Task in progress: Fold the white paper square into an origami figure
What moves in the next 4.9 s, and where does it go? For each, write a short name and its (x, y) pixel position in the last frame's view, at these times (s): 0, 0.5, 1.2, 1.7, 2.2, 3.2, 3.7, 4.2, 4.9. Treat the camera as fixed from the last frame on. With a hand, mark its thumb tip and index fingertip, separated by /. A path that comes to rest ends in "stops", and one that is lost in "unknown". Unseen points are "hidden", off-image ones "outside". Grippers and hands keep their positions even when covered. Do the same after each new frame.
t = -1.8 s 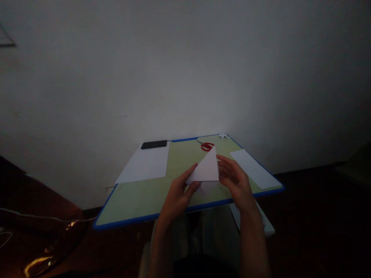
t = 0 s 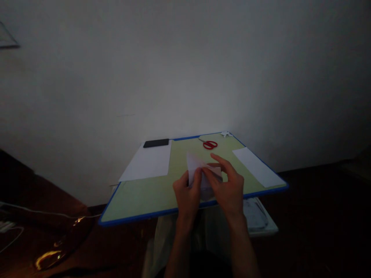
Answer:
white folded origami paper: (202, 176) (196, 176) (213, 172) (208, 181) (207, 183) (204, 188) (206, 186) stops
left hand: (200, 170)/(200, 183) (179, 166)/(197, 176) (207, 172)/(207, 174) (205, 181)/(204, 183) (203, 183)/(202, 182) (201, 182)/(199, 181) (204, 179)/(202, 179) (204, 177)/(203, 178) (201, 176)/(201, 178)
right hand: (205, 168)/(210, 155) (206, 171)/(196, 164) (214, 169)/(231, 144) (214, 179)/(220, 173) (216, 183)/(222, 180) (214, 188)/(216, 194) (212, 183)/(215, 185) (214, 180)/(217, 174) (215, 180)/(217, 172)

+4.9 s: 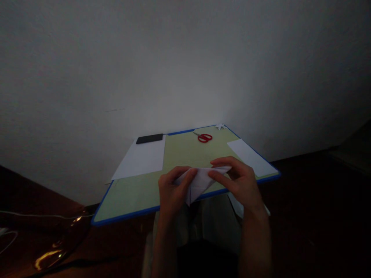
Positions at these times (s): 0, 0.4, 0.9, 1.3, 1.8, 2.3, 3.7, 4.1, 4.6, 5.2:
white folded origami paper: (199, 180) (199, 179) (198, 178) (197, 176) (202, 177) (203, 178) (205, 176) (195, 174) (198, 168) (195, 166)
left hand: (195, 170)/(195, 172) (192, 169)/(193, 171) (190, 169)/(190, 171) (189, 167)/(189, 168) (195, 169)/(195, 170) (198, 171)/(197, 166) (199, 169)/(196, 168) (188, 168)/(185, 166) (191, 161)/(186, 162) (185, 169)/(181, 167)
right hand: (208, 174)/(211, 165) (212, 168)/(213, 162) (220, 159)/(215, 152) (218, 161)/(216, 159) (207, 170)/(213, 170) (209, 168)/(214, 169) (217, 157)/(212, 157) (244, 151)/(237, 156) (200, 157)/(203, 167) (206, 155)/(206, 173)

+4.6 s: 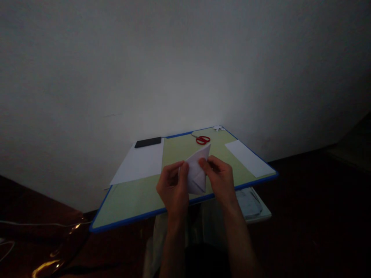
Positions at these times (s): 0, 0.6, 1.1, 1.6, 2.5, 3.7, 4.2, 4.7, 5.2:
white folded origami paper: (195, 171) (193, 168) (193, 168) (192, 168) (213, 177) (202, 170) (202, 168) (203, 165) (197, 161)
left hand: (188, 164)/(184, 164) (183, 171)/(179, 170) (181, 173)/(178, 173) (182, 172)/(177, 170) (205, 172)/(205, 170) (191, 171)/(189, 169) (194, 170)/(190, 168) (195, 167)/(197, 172) (193, 167)/(196, 171)
right hand: (197, 160)/(201, 170) (203, 157)/(204, 175) (205, 159)/(200, 175) (212, 159)/(202, 176) (234, 153)/(224, 164) (215, 154)/(210, 173) (213, 156)/(205, 168) (226, 151)/(209, 164) (197, 162)/(201, 147)

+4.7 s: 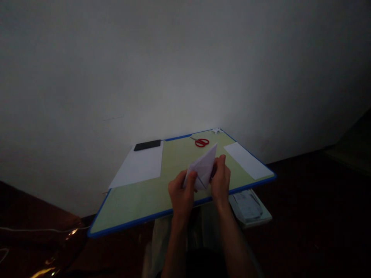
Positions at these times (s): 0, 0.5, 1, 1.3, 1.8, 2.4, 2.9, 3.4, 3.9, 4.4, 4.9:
white folded origami paper: (202, 169) (196, 165) (200, 165) (193, 166) (187, 167) (189, 173) (189, 174) (189, 174) stops
left hand: (194, 171)/(196, 175) (193, 170)/(195, 175) (196, 172)/(192, 174) (195, 169)/(192, 170) (190, 167)/(188, 168) (188, 169)/(184, 164) (185, 168)/(182, 164) (191, 172)/(185, 163) (192, 171)/(183, 162) (193, 174)/(187, 164) (190, 174)/(183, 164)
right hand: (225, 155)/(208, 168) (196, 166)/(200, 150) (206, 158)/(209, 155) (207, 159)/(205, 161) (196, 169)/(195, 168) (197, 168)/(190, 165) (190, 182)/(188, 164) (195, 175)/(191, 165) (200, 172)/(192, 157) (199, 174)/(190, 158) (196, 176)/(189, 161)

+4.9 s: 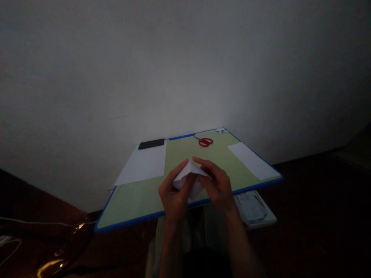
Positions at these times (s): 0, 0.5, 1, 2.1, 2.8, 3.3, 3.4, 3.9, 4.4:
white folded origami paper: (192, 176) (194, 176) (189, 174) (190, 173) (191, 174) (196, 172) (197, 171) stops
left hand: (193, 173)/(186, 162) (197, 174)/(191, 163) (192, 168)/(184, 160) (187, 173)/(181, 160) (176, 171)/(186, 167) (181, 168)/(184, 162) (188, 169)/(187, 165) (195, 172)/(193, 167) (197, 171)/(196, 166)
right hand: (199, 175)/(192, 160) (202, 175)/(194, 163) (201, 170)/(195, 160) (202, 169)/(195, 161) (202, 169)/(193, 159) (200, 170)/(201, 153) (201, 169)/(199, 155) (202, 169)/(201, 165) (203, 168)/(202, 165)

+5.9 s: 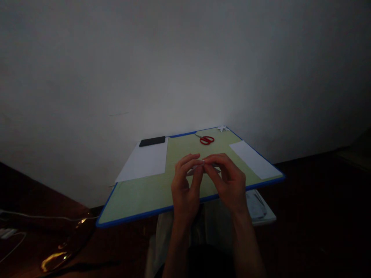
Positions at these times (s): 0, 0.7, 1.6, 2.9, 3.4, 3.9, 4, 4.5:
white folded origami paper: (202, 168) (202, 171) (201, 174) (195, 177) (198, 175) (201, 171) (201, 170) (199, 174)
left hand: (201, 169)/(202, 163) (200, 169)/(199, 167) (197, 170)/(197, 168) (189, 167)/(187, 170) (194, 167)/(191, 163) (197, 177)/(196, 164) (205, 187)/(197, 164) (192, 175)/(191, 174)
right hand: (206, 166)/(206, 164) (205, 167)/(204, 165) (203, 171)/(202, 160) (203, 180)/(201, 155) (204, 178)/(203, 163) (208, 173)/(209, 164) (210, 171)/(211, 164) (205, 177)/(203, 170)

